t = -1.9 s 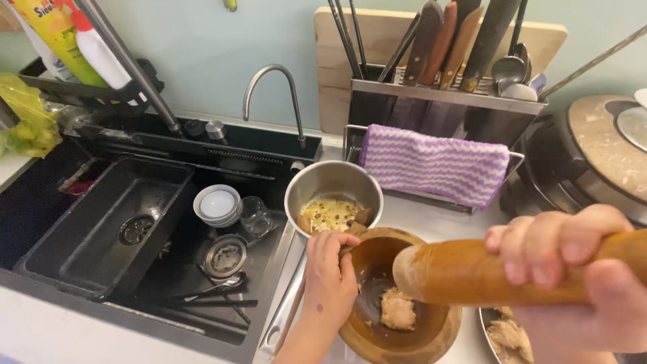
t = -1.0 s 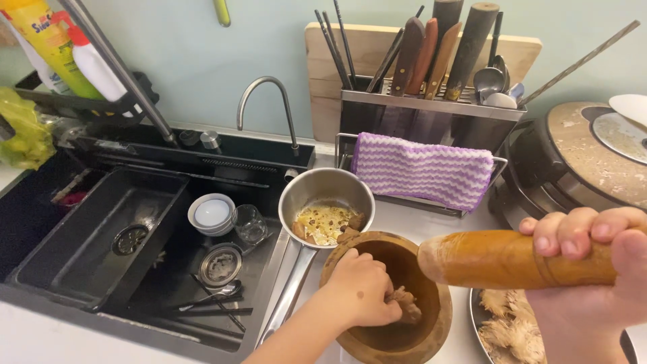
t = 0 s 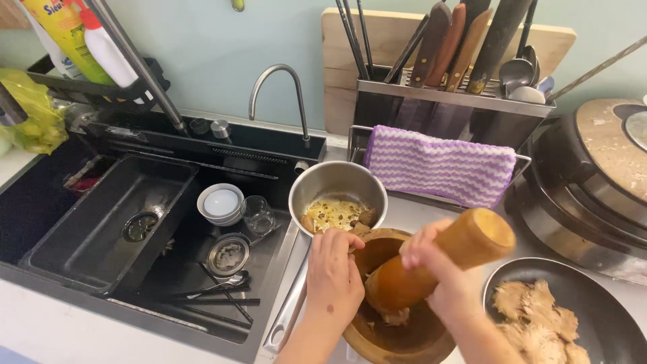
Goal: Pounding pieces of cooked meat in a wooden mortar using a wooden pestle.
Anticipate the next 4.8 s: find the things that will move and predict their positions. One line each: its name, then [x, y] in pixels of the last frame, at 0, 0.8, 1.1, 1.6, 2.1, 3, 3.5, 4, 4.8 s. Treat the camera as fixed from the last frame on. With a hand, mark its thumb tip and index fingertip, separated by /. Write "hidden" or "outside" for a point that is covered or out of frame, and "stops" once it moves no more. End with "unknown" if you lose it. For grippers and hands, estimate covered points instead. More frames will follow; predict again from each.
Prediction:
wooden pestle: [441, 259] [504, 250] [521, 244] [529, 264] [518, 262] [473, 260] [445, 266] [464, 250] [459, 249]
right hand: [421, 247]/[430, 242] [486, 239]/[480, 246] [567, 225]/[546, 231] [618, 247]/[582, 258] [499, 251]/[494, 253] [514, 234]/[499, 245] [433, 252]/[435, 255] [450, 246]/[454, 243] [435, 240]/[442, 237]

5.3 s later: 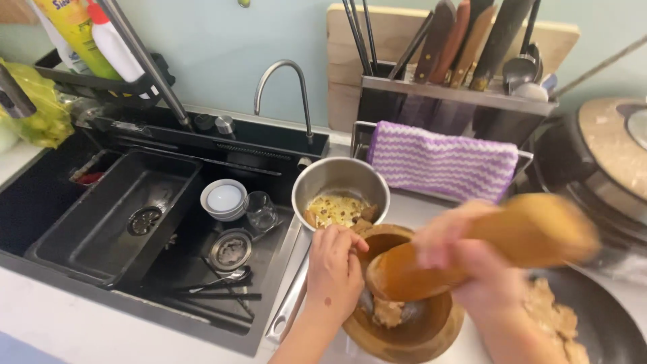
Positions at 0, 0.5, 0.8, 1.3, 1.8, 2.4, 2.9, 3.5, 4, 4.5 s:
wooden pestle: [480, 248] [518, 238] [448, 238] [509, 242] [543, 241] [582, 262] [569, 245] [498, 233] [458, 254] [483, 244]
large pale piece of cooked meat: [387, 309] [387, 309] [387, 309] [387, 309] [396, 307] [413, 305] [401, 300] stops
left hand: [350, 255]/[358, 249] [348, 257]/[358, 253] [349, 257]/[358, 253] [348, 261]/[358, 255] [389, 297]/[388, 293] [401, 310]/[392, 303] [372, 248]/[390, 234] [351, 258]/[361, 240] [351, 258]/[360, 242] [351, 259]/[360, 246]
right hand: [468, 247]/[455, 247] [526, 217]/[507, 224] [440, 213]/[442, 215] [510, 220]/[499, 222] [564, 219]/[548, 233] [634, 239]/[607, 258] outside/[624, 241] [476, 219]/[474, 224] [457, 232]/[457, 235] [487, 221]/[482, 225]

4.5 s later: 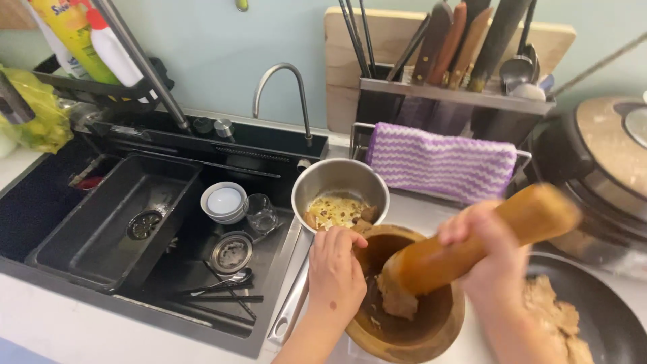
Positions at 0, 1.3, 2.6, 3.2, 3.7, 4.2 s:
wooden pestle: [479, 241] [501, 249] [601, 224] [503, 230] [429, 253] [464, 228]
large pale piece of cooked meat: [397, 298] [397, 298] [420, 295] [379, 303] stops
left hand: [349, 259]/[358, 245] [349, 258]/[356, 243] [408, 297]/[398, 296] [350, 256]/[356, 237] [346, 254]/[349, 235] [345, 251]/[345, 229]
right hand: [482, 218]/[477, 222] [512, 225]/[501, 234] outside [496, 207]/[489, 223] [416, 239]/[421, 237] [475, 199]/[463, 208]

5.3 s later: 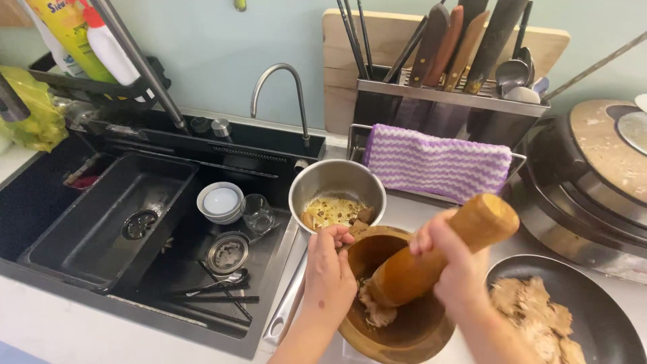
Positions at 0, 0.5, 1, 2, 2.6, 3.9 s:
wooden pestle: [444, 251] [463, 234] [500, 232] [468, 278] [466, 257] [497, 235]
right hand: [452, 217]/[451, 224] [463, 207]/[463, 212] [497, 207]/[492, 224] [461, 287]/[447, 268] [468, 234]/[455, 241] [509, 216]/[482, 224]

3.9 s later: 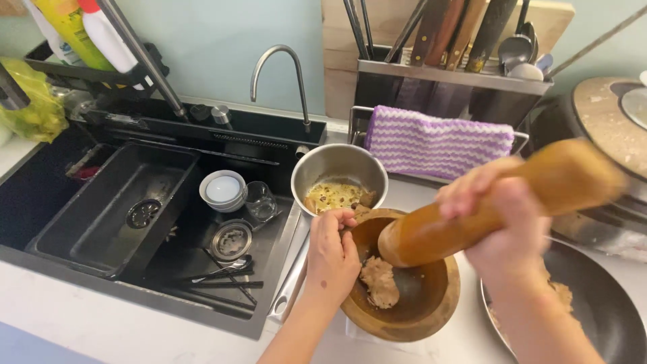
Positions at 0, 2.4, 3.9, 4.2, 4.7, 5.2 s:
wooden pestle: [497, 206] hidden [548, 222] [460, 240] [490, 207] [518, 208]
left hand: [345, 236]/[348, 214] [342, 213]/[343, 204] [358, 262]/[366, 240] [338, 257]/[354, 235] [338, 252]/[353, 233] [338, 252]/[357, 240]

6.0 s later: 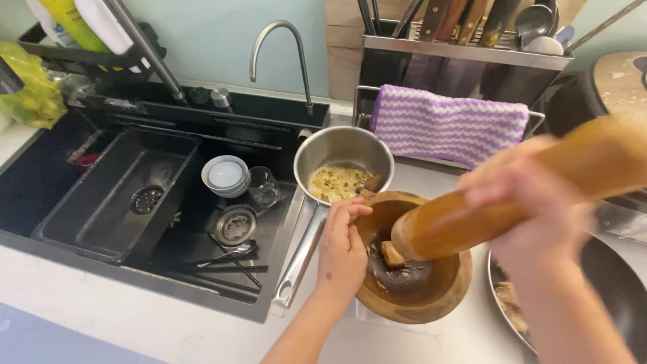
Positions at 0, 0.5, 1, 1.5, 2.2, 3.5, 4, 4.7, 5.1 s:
wooden pestle: [526, 192] [536, 183] [530, 185] [517, 177] [525, 176] [535, 179] [539, 183] [460, 208] [444, 212]
right hand: [515, 176]/[514, 184] [565, 152]/[553, 166] [548, 156]/[536, 175] [482, 165]/[482, 169] [530, 145]/[520, 163] [530, 154]/[522, 168] [545, 148]/[537, 164] [445, 189]/[454, 190] [457, 176]/[454, 184]

